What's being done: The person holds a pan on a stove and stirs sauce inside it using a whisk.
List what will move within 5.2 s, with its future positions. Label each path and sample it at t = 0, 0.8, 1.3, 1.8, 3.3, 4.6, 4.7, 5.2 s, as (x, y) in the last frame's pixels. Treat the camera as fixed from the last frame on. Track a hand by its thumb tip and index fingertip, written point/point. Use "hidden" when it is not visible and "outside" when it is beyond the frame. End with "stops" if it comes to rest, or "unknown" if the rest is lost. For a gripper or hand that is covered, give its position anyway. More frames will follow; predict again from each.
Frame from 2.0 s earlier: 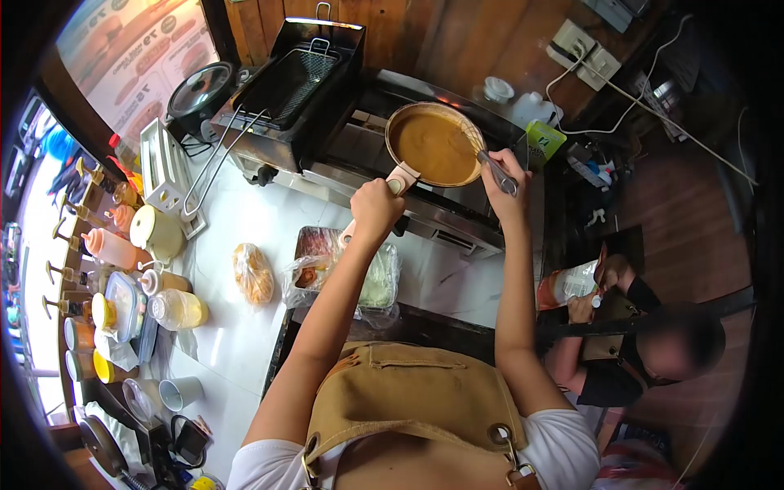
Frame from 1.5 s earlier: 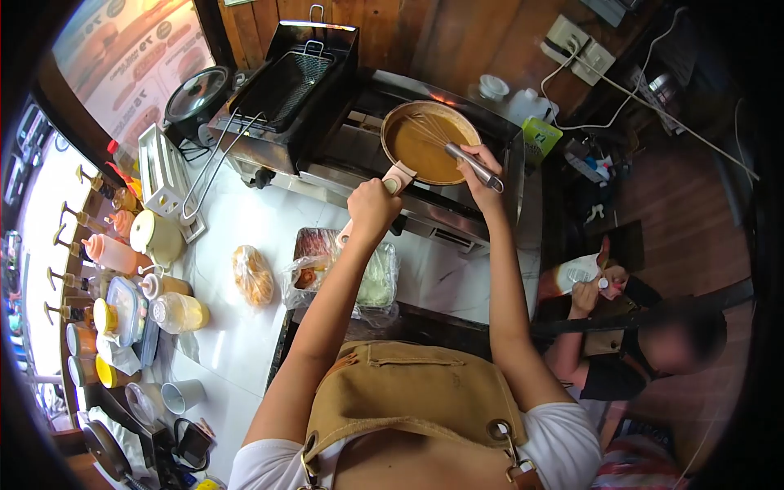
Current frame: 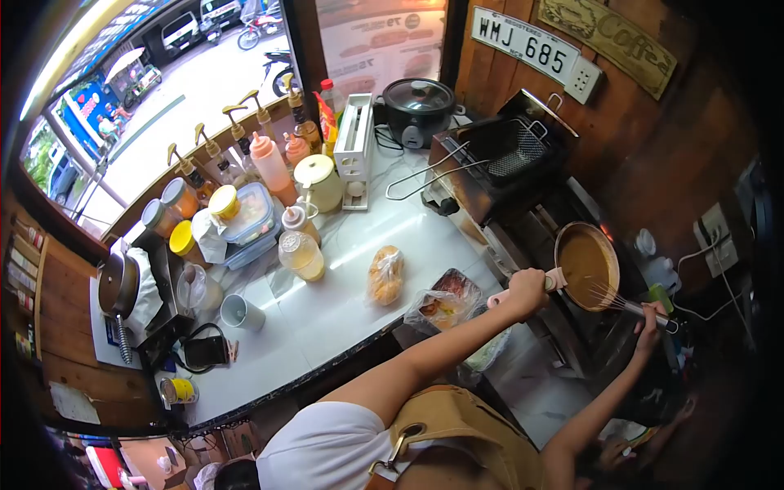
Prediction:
metal wire whisk: (628, 306) (618, 295) (630, 316) (620, 311) (626, 285) (608, 284) (611, 300) (611, 280)
right hand: (649, 302)/(644, 307) (621, 298)/(622, 299) (637, 313)/(634, 316) (635, 314)/(631, 314) (632, 284)/(629, 277) (622, 292)/(618, 288) (629, 303)/(622, 300) (615, 285)/(618, 283)

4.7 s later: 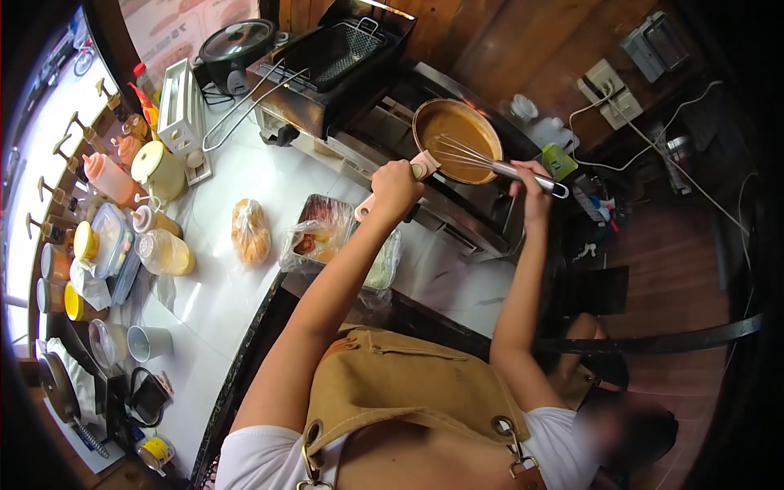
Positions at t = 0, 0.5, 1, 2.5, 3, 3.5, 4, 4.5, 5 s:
metal wire whisk: (500, 168) (493, 148) (477, 149) (485, 196) (481, 200) (474, 197) (471, 194) (475, 185) (494, 177)
saucepan with pink handle: (457, 142) (455, 142) (454, 142) (472, 148) (477, 152) (467, 148) (475, 151) (473, 150) (469, 145)
left hand: (413, 183)/(404, 179) (412, 184)/(404, 180) (414, 184)/(406, 180) (431, 181)/(397, 179) (438, 178)/(402, 190) (426, 173)/(399, 174) (433, 183)/(398, 183) (430, 185)/(399, 180) (416, 182)/(396, 178)
right hand: (522, 166)/(513, 165) (499, 151)/(502, 149) (484, 157)/(485, 148) (478, 201)/(489, 199) (476, 202)/(482, 202) (463, 204)/(479, 198) (457, 206)/(472, 198) (467, 184)/(477, 185) (494, 175)/(500, 177)

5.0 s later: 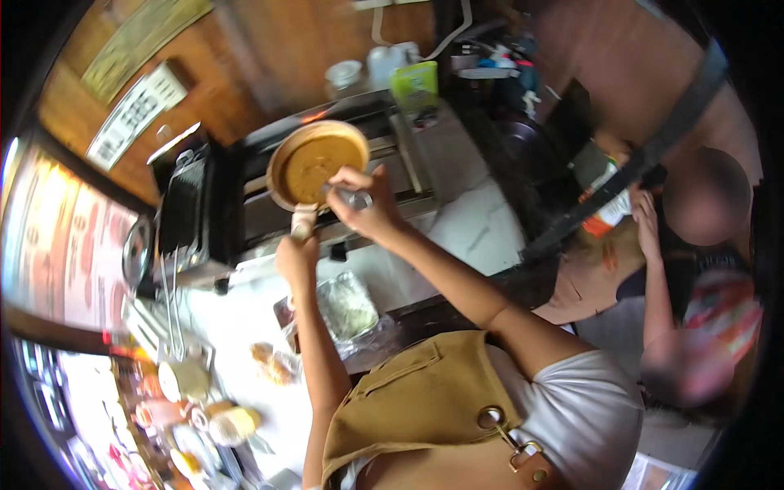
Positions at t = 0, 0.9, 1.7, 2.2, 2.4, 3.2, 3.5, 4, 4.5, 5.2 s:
metal wire whisk: (333, 190) (340, 179) (327, 154) (327, 156) (340, 184) (326, 187) (318, 184) (298, 189) (338, 181) (337, 175)
saucepan with pink handle: (318, 165) (306, 175) (304, 177) (304, 177) (306, 175) (305, 175) (304, 177) (305, 174) stops
right hand: (332, 187)/(337, 184) (340, 173)/(344, 171) (329, 154)/(334, 150) (325, 156)/(331, 154) (336, 177)/(343, 177) (325, 180)/(330, 178) (315, 180)/(322, 180) (300, 185)/(309, 183) (328, 181)/(338, 179) (331, 179)/(340, 173)

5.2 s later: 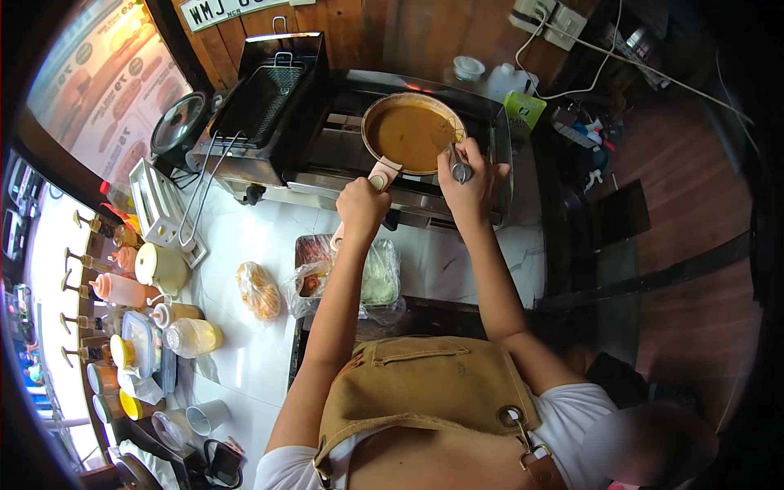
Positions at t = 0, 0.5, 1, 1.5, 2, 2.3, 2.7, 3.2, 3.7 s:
metal wire whisk: (453, 152) (431, 128) (449, 125) (445, 135) (454, 141) (429, 145) (434, 140) (439, 154) (417, 133)
right hand: (446, 152)/(457, 152) (440, 127)/(440, 125) (448, 128)/(450, 124) (448, 137)/(452, 133) (449, 142)/(455, 141) (433, 148)/(439, 151) (437, 145)/(441, 149) (437, 145)/(450, 156) (419, 136)/(433, 143)

